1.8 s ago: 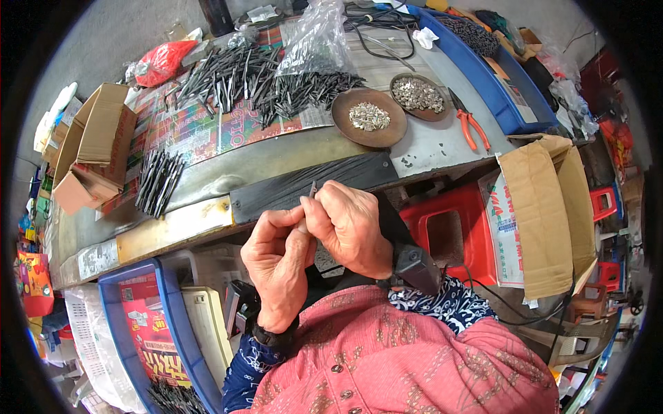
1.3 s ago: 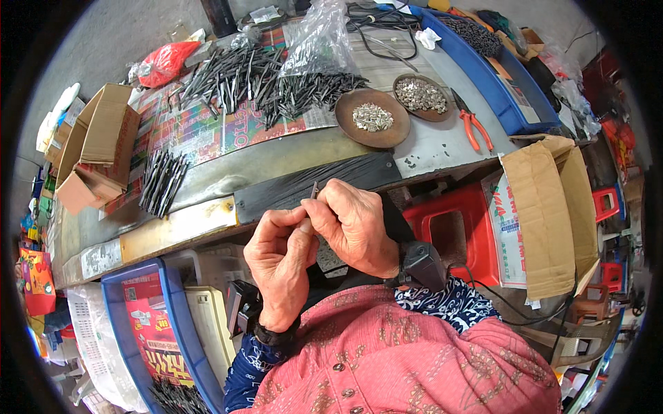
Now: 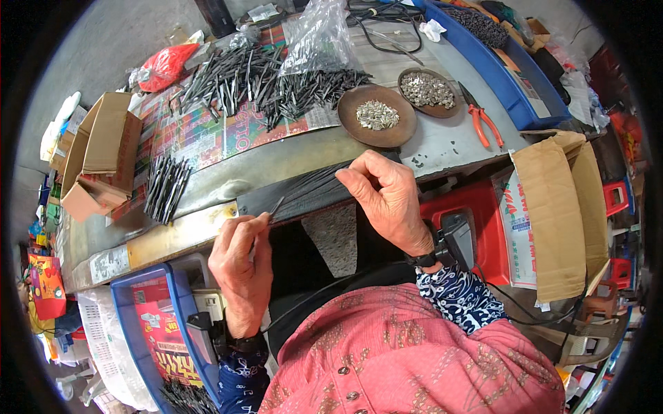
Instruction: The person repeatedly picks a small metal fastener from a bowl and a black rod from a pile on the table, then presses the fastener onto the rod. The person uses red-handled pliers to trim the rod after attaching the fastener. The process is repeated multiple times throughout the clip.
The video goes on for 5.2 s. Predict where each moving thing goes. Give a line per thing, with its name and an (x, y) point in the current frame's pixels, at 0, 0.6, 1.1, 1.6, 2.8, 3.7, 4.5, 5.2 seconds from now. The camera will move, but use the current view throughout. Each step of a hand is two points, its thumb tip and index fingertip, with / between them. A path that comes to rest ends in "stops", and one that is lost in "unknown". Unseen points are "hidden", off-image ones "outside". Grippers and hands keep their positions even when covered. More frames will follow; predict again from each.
thin black rod: (272, 211) (311, 171) (315, 210) (317, 214) (165, 178) hidden hidden hidden
thin black rod: hidden hidden hidden hidden hidden hidden (253, 91) (319, 208)
left hand: (260, 230)/(264, 221) (298, 191)/(303, 181) (305, 229)/(307, 214) (312, 244)/(308, 229) (171, 189)/(170, 185) (241, 98)/(238, 99) (251, 96)/(247, 97) (322, 218)/(319, 208)
right hand: (336, 173)/(353, 179) (331, 177)/(347, 179) (309, 229)/(326, 218) (307, 227)/(329, 231) (374, 151)/(382, 126) (377, 153)/(383, 141) (379, 153)/(382, 148) (346, 192)/(352, 185)

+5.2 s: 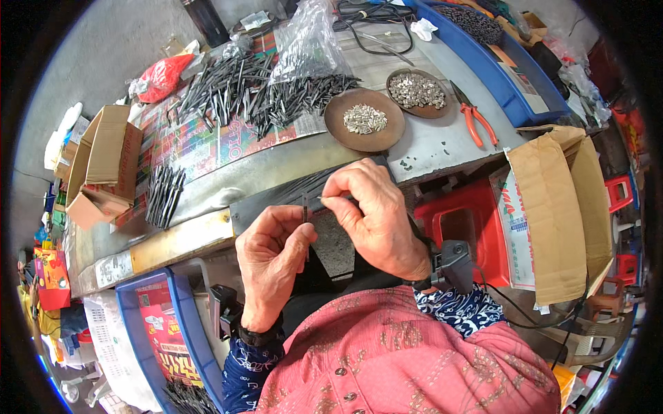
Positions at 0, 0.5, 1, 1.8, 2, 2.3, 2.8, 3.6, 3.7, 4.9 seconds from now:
small metal fastener: (320, 199) (312, 212) (311, 212) (312, 213) (312, 213) (314, 213) (315, 212) hidden hidden hidden
left hand: (309, 224)/(306, 214) (314, 238)/(309, 226) (311, 235)/(302, 219) (316, 236)/(307, 220) (316, 237)/(309, 221) (316, 237)/(309, 221) (317, 239)/(311, 222) (317, 233)/(312, 218) (317, 233)/(311, 218) (306, 217)/(307, 211)
right hand: (331, 198)/(336, 191) (321, 211)/(325, 203) (319, 210)/(325, 203) (320, 209)/(325, 203) (320, 211)/(325, 203) (321, 212)/(326, 203) (320, 213)/(324, 202) (322, 211)/(324, 207) (321, 211)/(323, 207) (310, 211)/(307, 203)

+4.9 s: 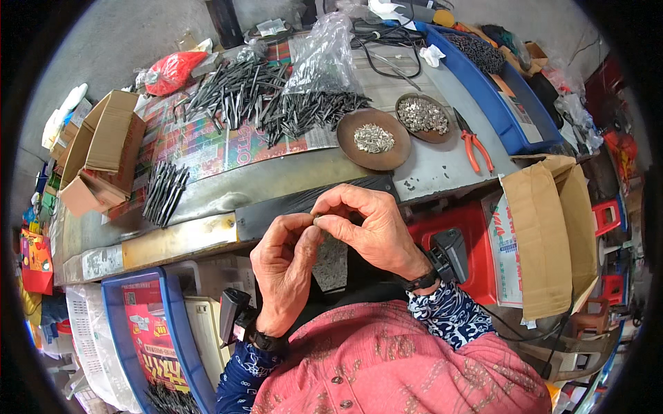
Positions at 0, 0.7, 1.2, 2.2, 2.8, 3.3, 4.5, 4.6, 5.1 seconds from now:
thin black rod: (314, 219) (293, 220) (290, 222) (312, 232) (327, 249) (330, 257) (319, 240) (310, 231) (294, 196)
short black lever piece: hidden hidden hidden (317, 230) (333, 242) (335, 250) (322, 229) (312, 222) (294, 186)
left hand: (315, 227)/(315, 222) (294, 223)/(289, 231) (291, 224)/(289, 232) (309, 236)/(312, 243) (321, 251)/(322, 256) (326, 263)/(330, 262) (317, 246)/(318, 249) (307, 238)/(310, 239) (294, 203)/(296, 200)
right hand: (320, 222)/(317, 214) (311, 127)/(312, 128) (313, 135)/(317, 133) (325, 238)/(324, 226) (341, 228)/(330, 230) (342, 235)/(333, 235) (356, 223)/(353, 213) (395, 191)/(397, 181) (457, 149)/(473, 131)

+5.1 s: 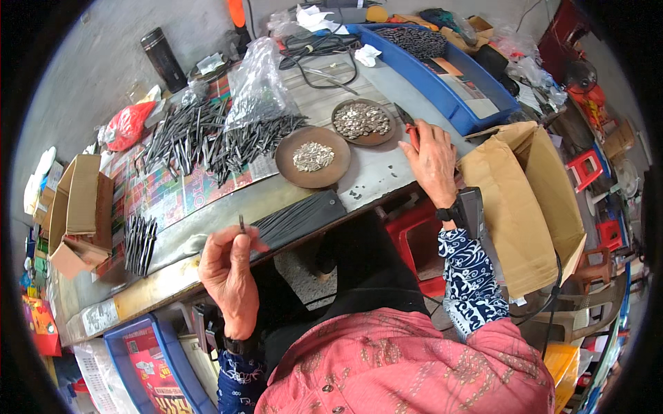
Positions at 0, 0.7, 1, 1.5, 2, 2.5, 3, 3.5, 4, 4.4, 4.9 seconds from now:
red-handled pliers: (412, 128) (348, 164) (279, 197) (251, 227) (393, 137) (415, 131) stops
thin black rod: (243, 230) (249, 226) (254, 225) (257, 228) (254, 225) (266, 243) (274, 251) (275, 248) (280, 250) (280, 257) (282, 265)
short black lever piece: (241, 220) (249, 218) (254, 217) (258, 221) (254, 218) (267, 233) (277, 235) (278, 232) (282, 234) (281, 240) (284, 247)
small metal fastener: hidden hidden hidden hidden hidden hidden hidden hidden (301, 235) (283, 261) (283, 266)
left hand: (245, 236)/(247, 233) (249, 232)/(252, 226) (252, 230)/(255, 228) (255, 229)/(257, 228) (251, 231)/(255, 229) (265, 247)/(265, 245) (274, 254)/(268, 244) (272, 255)/(271, 244) (276, 259)/(275, 249) (276, 267)/(275, 254) (278, 274)/(278, 264)
right hand: (406, 144)/(419, 121) (352, 176)/(367, 152) (295, 210)/(298, 204) (281, 223)/(277, 214) (390, 155)/(409, 155) (414, 140)/(424, 136) (364, 151)/(371, 128) (365, 145)/(368, 136) (311, 231)/(307, 223) (290, 264)/(288, 252) (287, 269)/(291, 254)

